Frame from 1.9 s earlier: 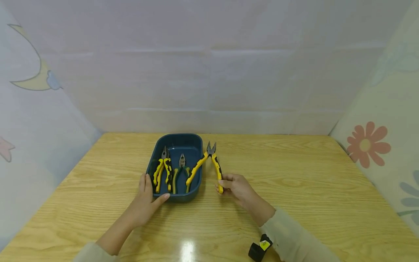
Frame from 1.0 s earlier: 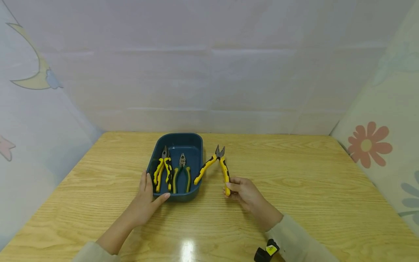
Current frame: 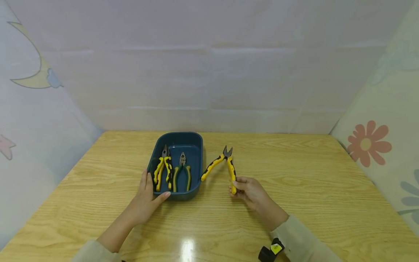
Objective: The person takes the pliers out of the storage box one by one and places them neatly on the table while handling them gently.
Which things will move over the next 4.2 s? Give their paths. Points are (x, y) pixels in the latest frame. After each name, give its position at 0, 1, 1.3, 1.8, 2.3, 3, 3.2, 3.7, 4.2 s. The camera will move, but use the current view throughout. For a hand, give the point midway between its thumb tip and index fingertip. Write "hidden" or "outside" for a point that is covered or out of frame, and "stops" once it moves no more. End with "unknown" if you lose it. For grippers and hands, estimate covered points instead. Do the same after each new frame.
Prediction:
yellow and black combination pliers: (225, 161) (228, 164) (225, 166) (221, 168) (215, 167) (212, 166) stops
right hand: (236, 182) (239, 184) (236, 187) (232, 188) (225, 186) (220, 183) stops

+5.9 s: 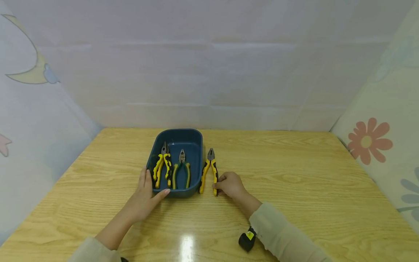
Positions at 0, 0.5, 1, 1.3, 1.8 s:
right hand: (219, 186) (219, 185) (218, 176) (216, 175) (212, 172)

